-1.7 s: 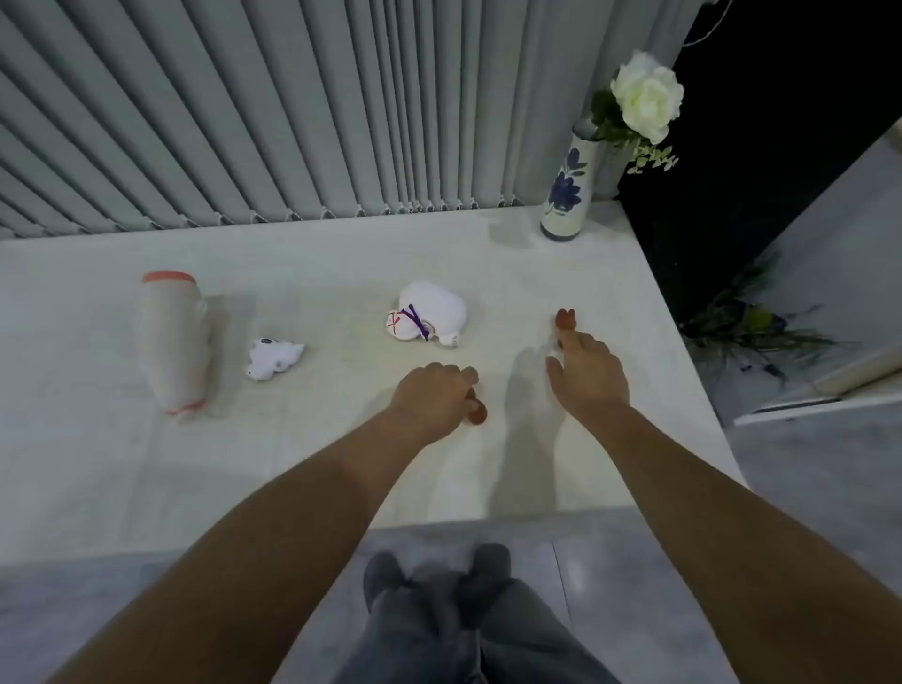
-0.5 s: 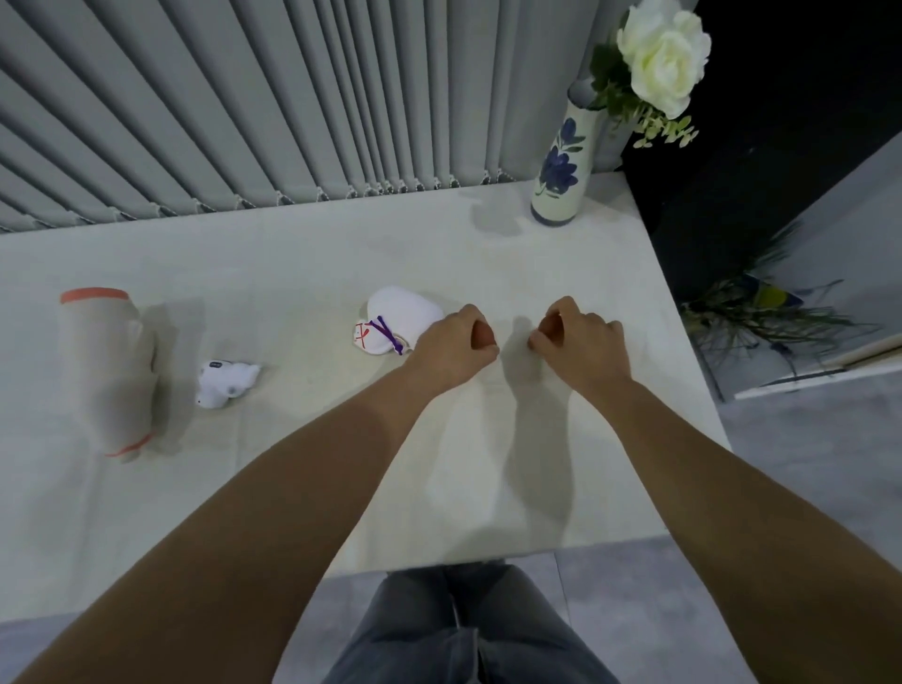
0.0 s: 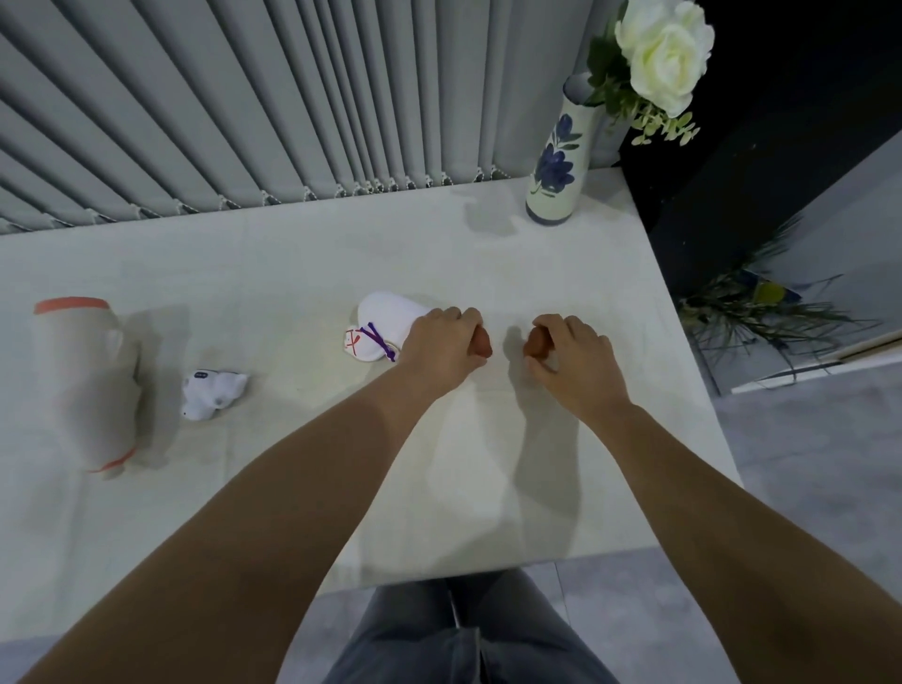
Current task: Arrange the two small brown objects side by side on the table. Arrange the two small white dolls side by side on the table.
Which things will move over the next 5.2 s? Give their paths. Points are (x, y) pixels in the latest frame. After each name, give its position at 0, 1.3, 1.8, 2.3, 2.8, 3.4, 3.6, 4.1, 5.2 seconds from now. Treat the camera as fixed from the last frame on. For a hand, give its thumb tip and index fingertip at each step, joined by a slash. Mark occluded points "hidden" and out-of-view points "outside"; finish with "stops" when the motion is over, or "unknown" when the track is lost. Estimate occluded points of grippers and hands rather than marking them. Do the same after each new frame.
small brown figurine: (481, 343) (503, 308) (509, 308) stops
small brown figurine: (537, 343) (546, 311) stops
tiny white ceramic doll: (213, 394) (213, 394) (213, 394) (213, 394) (213, 394) (213, 394) (219, 381) (289, 342) (317, 348)
white cat doll with purple ribbon: (382, 327) (382, 327) (382, 327) (382, 327) (382, 327) (382, 327) (380, 304) (378, 306) (396, 309)
left hand: (485, 352)/(474, 324) (506, 317)/(502, 295) (511, 320)/(508, 295) (501, 313)/(487, 276) (307, 370)/(289, 347) (229, 395)/(202, 355) (227, 393)/(205, 360) (294, 362)/(284, 340) (312, 355)/(299, 338)
right hand: (535, 358)/(542, 334) (548, 322)/(552, 297) (552, 314)/(545, 292) (544, 308)/(559, 271) (405, 343)/(405, 308) (406, 340)/(394, 284) (404, 330)/(395, 278) (376, 333)/(395, 306) (421, 324)/(414, 293)

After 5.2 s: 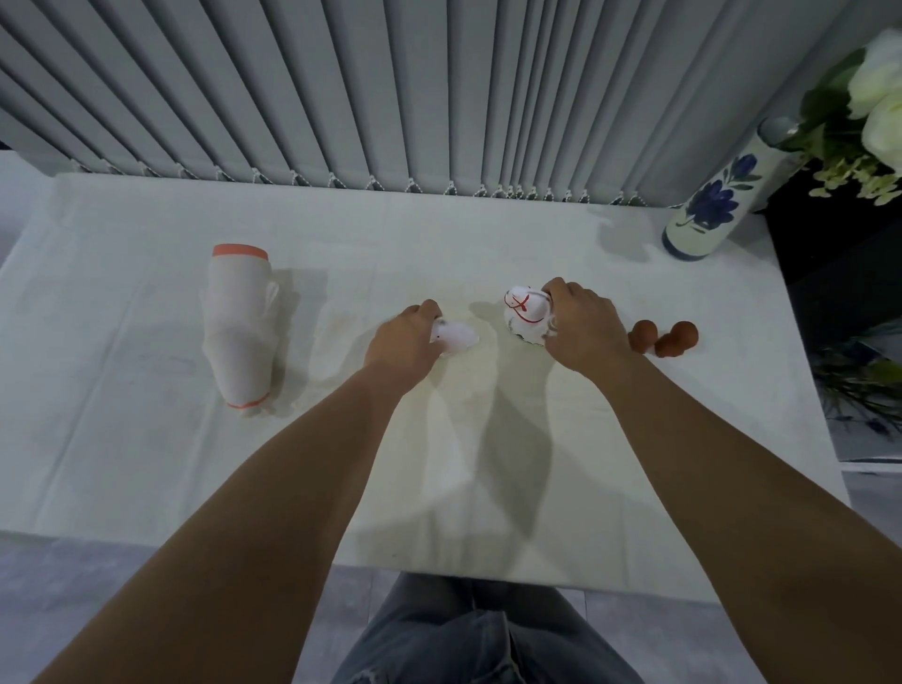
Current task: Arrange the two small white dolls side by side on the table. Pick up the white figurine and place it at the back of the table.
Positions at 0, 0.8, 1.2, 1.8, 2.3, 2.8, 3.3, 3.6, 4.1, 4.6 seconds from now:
tiny white ceramic doll: (454, 336) (478, 327) (483, 320) (498, 320) (501, 321) (492, 320) stops
white cat doll with purple ribbon: (531, 313) (535, 315) (549, 317) (554, 319) (554, 319) (561, 323) stops
tall white figurine with orange base: (240, 326) (240, 326) (240, 326) (240, 326) (240, 326) (240, 326) (240, 326) (240, 326) (235, 309) (243, 288)
left hand: (446, 341)/(434, 322) (467, 330)/(463, 311) (470, 323)/(465, 305) (485, 321)/(483, 301) (483, 320)/(486, 295) (457, 338)/(439, 306) (263, 335)/(264, 302) (189, 343)/(209, 289) (217, 350)/(227, 284) (242, 329)/(217, 258)
right hand: (553, 333)/(552, 301) (553, 336)/(553, 301) (559, 339)/(566, 309) (575, 331)/(573, 307) (581, 333)/(573, 296) (545, 327)/(563, 285) (346, 360)/(364, 316) (230, 381)/(277, 335) (240, 373)/(280, 326) (224, 310)/(270, 279)

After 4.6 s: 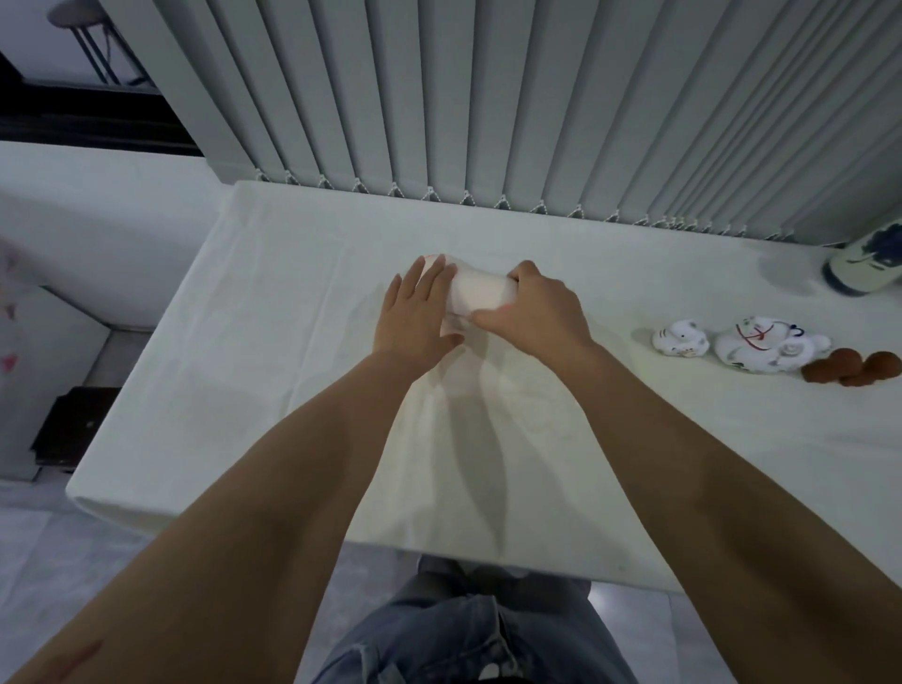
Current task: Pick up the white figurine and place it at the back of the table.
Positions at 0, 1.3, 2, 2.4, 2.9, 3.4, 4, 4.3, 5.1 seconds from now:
tall white figurine with orange base: (476, 293) (514, 309) (583, 288) (641, 278) (640, 272) (641, 271) (710, 219) (800, 202) (832, 193)
left hand: (461, 334)/(447, 265) (522, 338)/(492, 301) (591, 320)/(563, 282) (650, 314)/(621, 275) (650, 305)/(615, 268) (653, 304)/(616, 268) (710, 249)/(689, 211) (803, 232)/(774, 197) (839, 220)/(792, 202)
right hand: (477, 312)/(510, 286) (509, 368)/(528, 315) (573, 342)/(593, 305) (626, 332)/(648, 301) (631, 319)/(652, 296) (638, 322)/(649, 286) (695, 264)/(713, 246) (786, 244)/(801, 226) (816, 235)/(831, 227)

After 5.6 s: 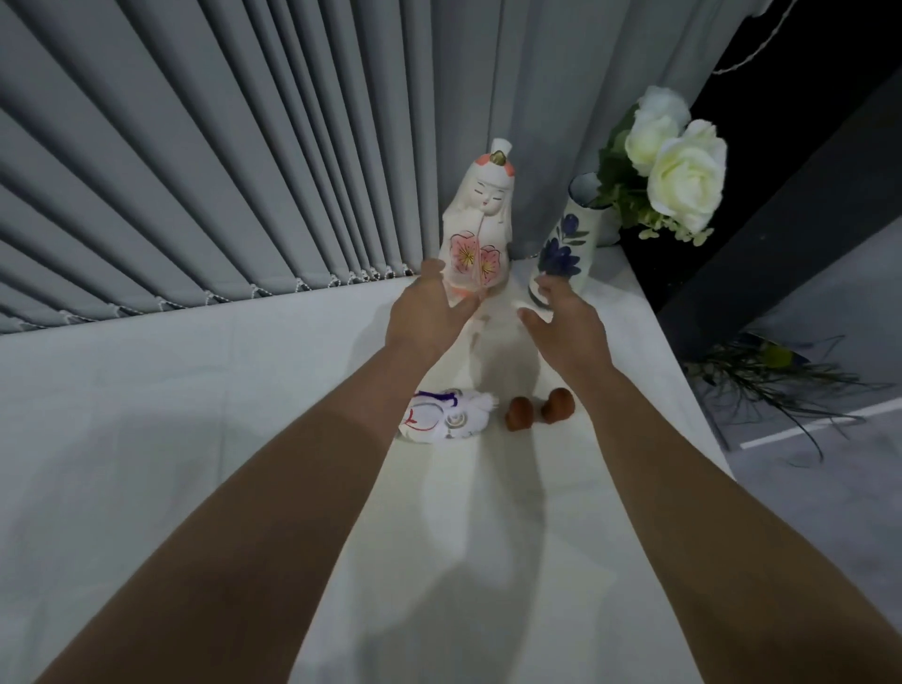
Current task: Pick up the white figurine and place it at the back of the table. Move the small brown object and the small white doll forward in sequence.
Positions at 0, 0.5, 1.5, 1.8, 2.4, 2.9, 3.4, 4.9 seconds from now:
small brown figurine: (520, 413) (523, 412) (539, 334) stops
small brown figurine: (558, 406) (559, 406) (570, 334) stops
tiny white ceramic doll: (350, 434) (350, 434) (350, 434) (350, 434) (356, 433) (361, 433) (364, 432) (395, 315)
white cat doll with purple ribbon: (445, 416) (445, 416) (445, 416) (445, 416) (445, 416) (428, 418) (429, 413) (450, 323)
left hand: (481, 293)/(443, 270) (530, 423)/(512, 388) (544, 340)/(528, 325) (547, 343)/(530, 313) (438, 354)/(423, 336) (361, 439)/(347, 407) (352, 440)/(345, 417) (381, 313)/(385, 294)
right hand: (523, 308)/(540, 282) (557, 417)/(557, 376) (575, 338)/(574, 322) (573, 339)/(576, 316) (511, 372)/(515, 338) (430, 450)/(440, 387) (448, 434)/(448, 395) (472, 341)/(468, 304)

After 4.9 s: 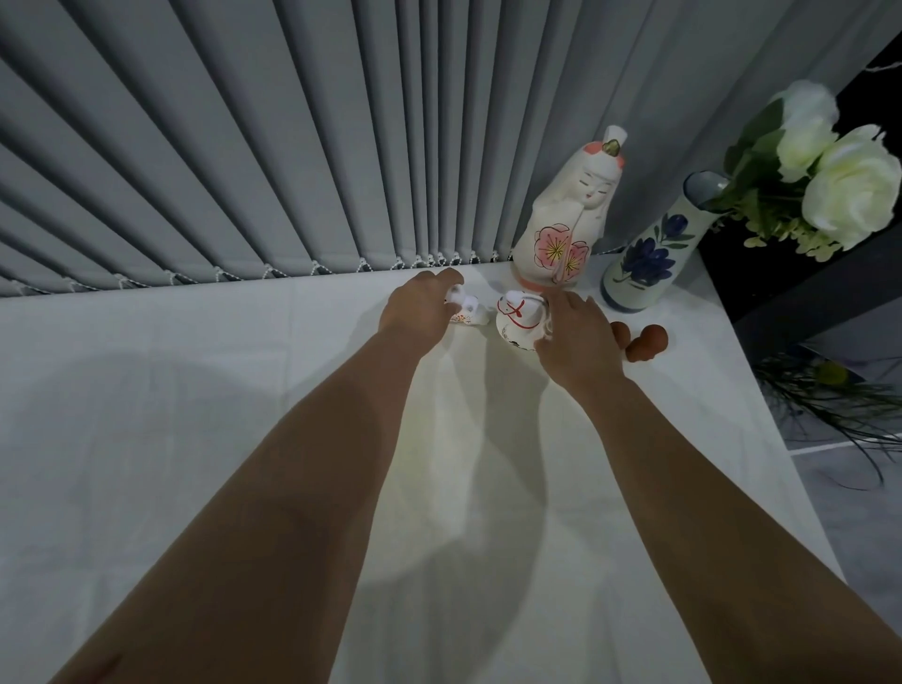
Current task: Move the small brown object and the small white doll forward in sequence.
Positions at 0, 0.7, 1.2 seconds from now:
left hand: (453, 303)/(457, 283) (456, 291)/(462, 270) (457, 297)/(453, 258)

